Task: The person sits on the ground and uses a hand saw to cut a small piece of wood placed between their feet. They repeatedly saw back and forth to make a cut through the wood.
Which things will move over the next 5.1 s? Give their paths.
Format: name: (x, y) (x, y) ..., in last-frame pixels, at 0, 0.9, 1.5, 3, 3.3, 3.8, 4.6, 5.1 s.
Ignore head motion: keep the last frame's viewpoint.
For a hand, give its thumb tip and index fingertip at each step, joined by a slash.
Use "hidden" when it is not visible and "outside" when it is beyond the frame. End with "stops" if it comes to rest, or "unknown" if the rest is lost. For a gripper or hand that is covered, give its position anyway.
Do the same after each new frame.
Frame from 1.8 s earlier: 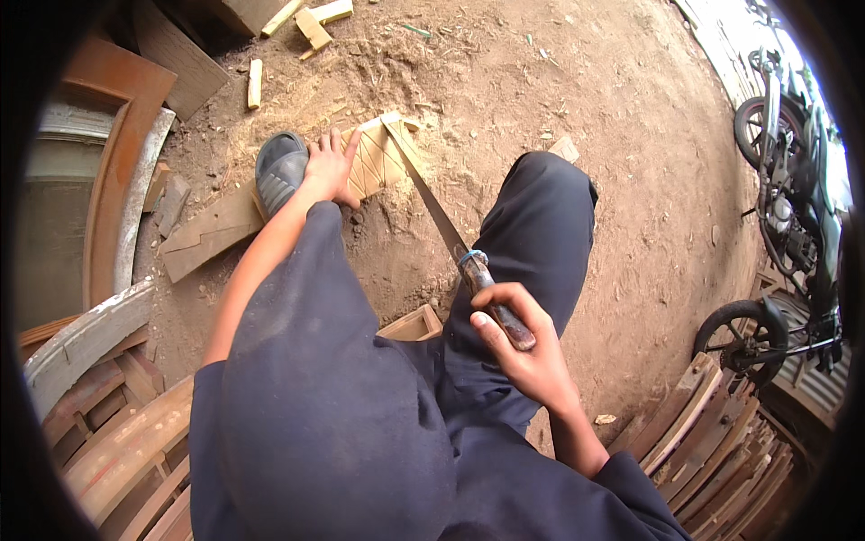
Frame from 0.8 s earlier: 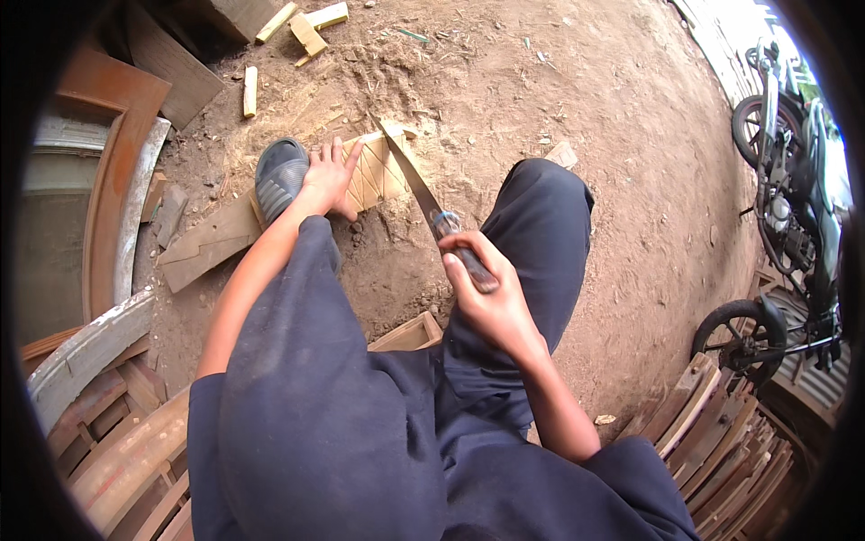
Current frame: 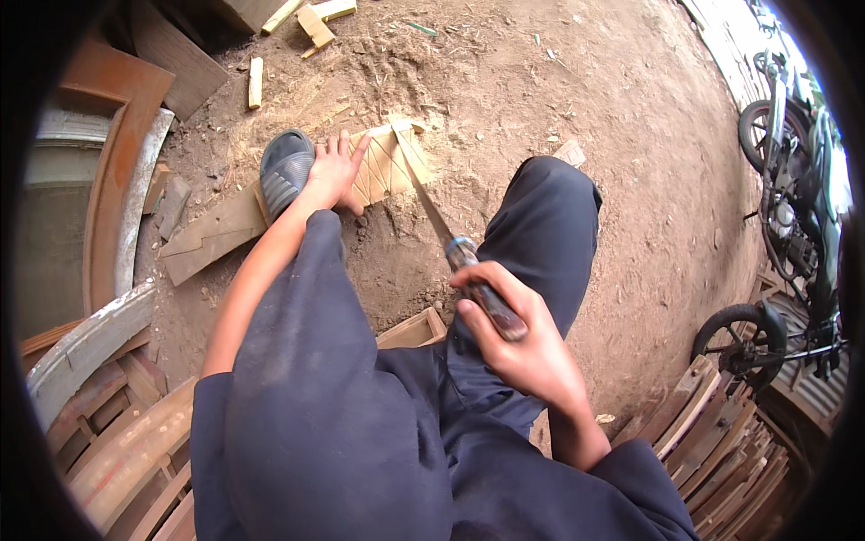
hand saw with wooden handle: (454, 243) (467, 264) (481, 242) (469, 271) (473, 265) (474, 258) (444, 225) (472, 276)
right hand: (463, 308)/(461, 289) (468, 349)/(468, 315) (569, 274)/(493, 226) (492, 341)/(512, 364) (478, 321)/(499, 344) (492, 321)/(505, 339) (463, 284)/(476, 303) (484, 334)/(495, 348)

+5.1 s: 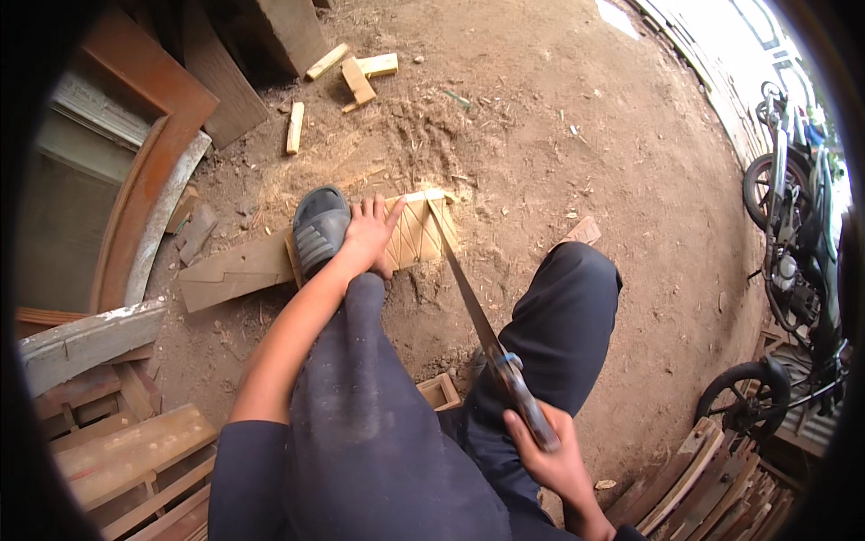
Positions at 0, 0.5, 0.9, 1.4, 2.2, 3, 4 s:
hand saw with wooden handle: (495, 349) (491, 342) (494, 347) (477, 305) (479, 310) (483, 311) (484, 328)
right hand: (504, 403)/(512, 415) (500, 399)/(506, 408) (516, 399)/(518, 409) (497, 360)/(506, 379) (496, 366)/(505, 382) (506, 363)/(511, 380) (501, 383)/(512, 403)

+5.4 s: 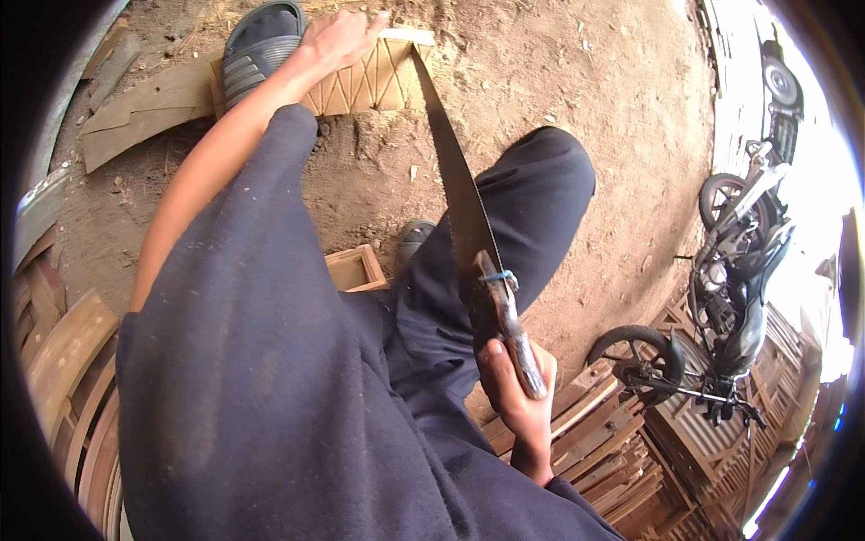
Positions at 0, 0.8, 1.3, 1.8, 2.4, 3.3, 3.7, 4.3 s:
hand saw with wooden handle: (480, 254) (471, 236) (467, 244) (472, 241) (447, 213) (466, 263) (463, 253) (453, 186)
left hand: (385, 18)/(347, 45) (385, 82)/(358, 47) (381, 69)/(347, 33) (379, 79)/(345, 43) stops
right hand: (483, 339)/(480, 344) (480, 306)/(481, 333) (474, 326)/(476, 347) (482, 325)/(484, 350) (451, 286)/(457, 311) (471, 341)/(463, 337) (469, 332)/(469, 351) (457, 267)/(458, 287)

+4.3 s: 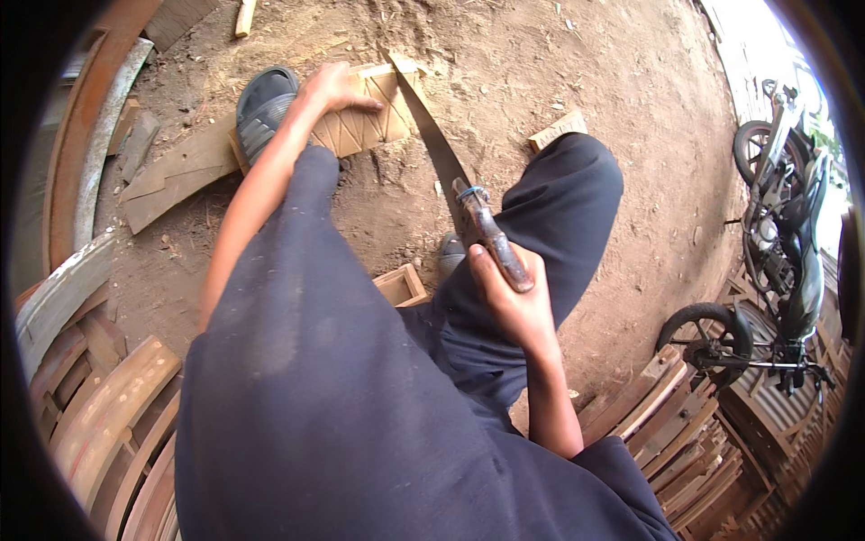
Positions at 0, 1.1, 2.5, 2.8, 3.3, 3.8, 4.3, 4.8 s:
hand saw with wooden handle: (459, 189) (473, 219) (460, 205) (454, 194) (465, 214) (481, 249) (473, 215) (458, 177)
pale wooden board with zigzag markings: (351, 119) (351, 120) (357, 119) (364, 117) (356, 111) (358, 106) stops
left hand: (378, 109)/(343, 81) (379, 106)/(341, 81) (362, 58)/(348, 79) (359, 58)/(347, 64) (371, 88)/(348, 62) (344, 153)/(345, 64) stops
right hand: (478, 265)/(484, 284) (491, 289)/(499, 310) (470, 276)/(479, 296) (463, 261)/(473, 281) (473, 286)/(484, 308) (488, 311)/(499, 329) (482, 286)/(492, 304) (470, 253)/(478, 268)

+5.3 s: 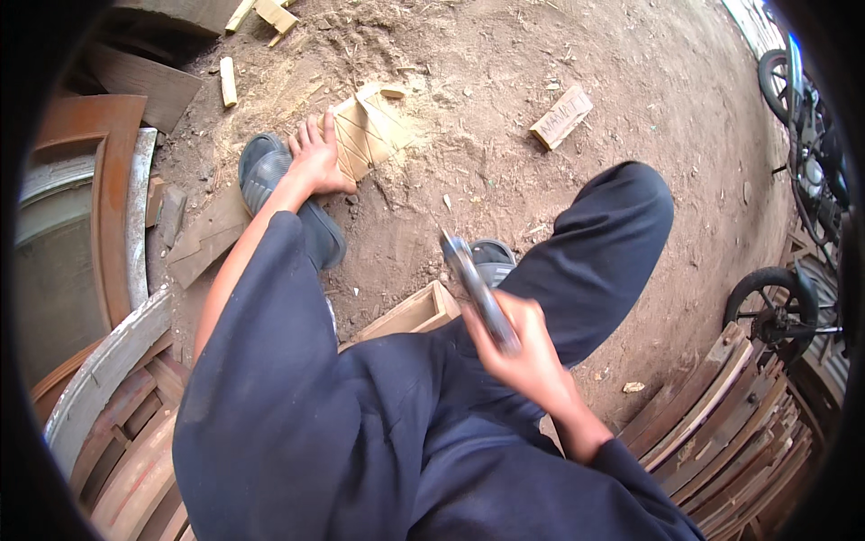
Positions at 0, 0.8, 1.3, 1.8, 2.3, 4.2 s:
hand saw with wooden handle: (446, 237) (445, 229) (448, 234) (430, 216) (469, 200) (391, 118)
left hand: (352, 188)/(328, 109) (352, 190)/(338, 110) (352, 191)/(340, 110) (355, 191)/(342, 109) (340, 173)/(323, 93) (347, 174)/(333, 93)
right hand: (466, 309)/(479, 315) (459, 287)/(469, 299) (463, 283)/(476, 299) (450, 276)/(458, 288) (488, 276)/(499, 283) (417, 185)/(423, 196)

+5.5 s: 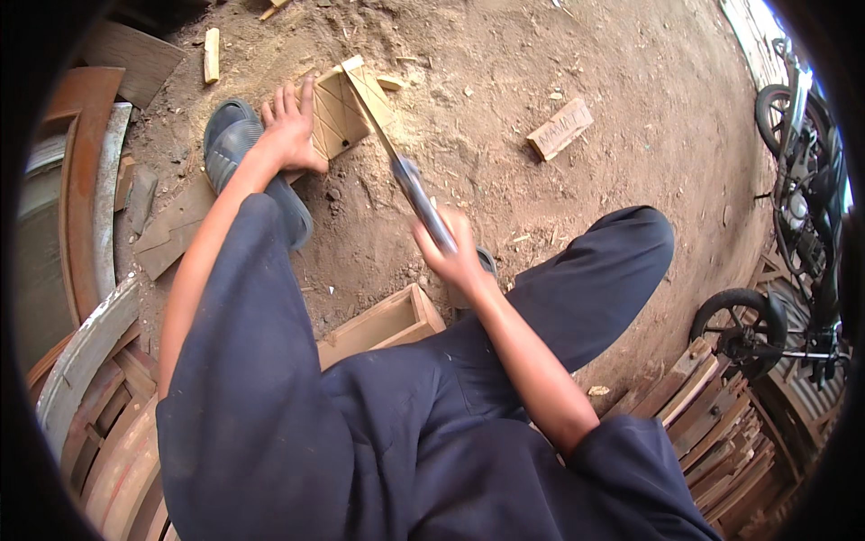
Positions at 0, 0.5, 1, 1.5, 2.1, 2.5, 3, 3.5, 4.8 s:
hand saw with wooden handle: (399, 162) (397, 152) (378, 102) (369, 95) (361, 90) (376, 121) (395, 153) (371, 97) (373, 107)
pale wooden board with zigzag markings: (328, 118) (330, 116) (325, 116) (321, 120) (322, 107) (322, 99) (326, 97) stops
left hand: (317, 164)/(308, 75) (319, 160)/(311, 72) (318, 167)/(308, 75) (307, 166)/(286, 60) unknown
right hand: (413, 219)/(418, 230) (409, 201)/(412, 210) (394, 166)/(403, 181) (385, 155)/(395, 168) (373, 147)/(384, 164) (396, 181)/(406, 201) (411, 208)/(417, 219) (396, 158)/(406, 175) (393, 175)/(400, 185)

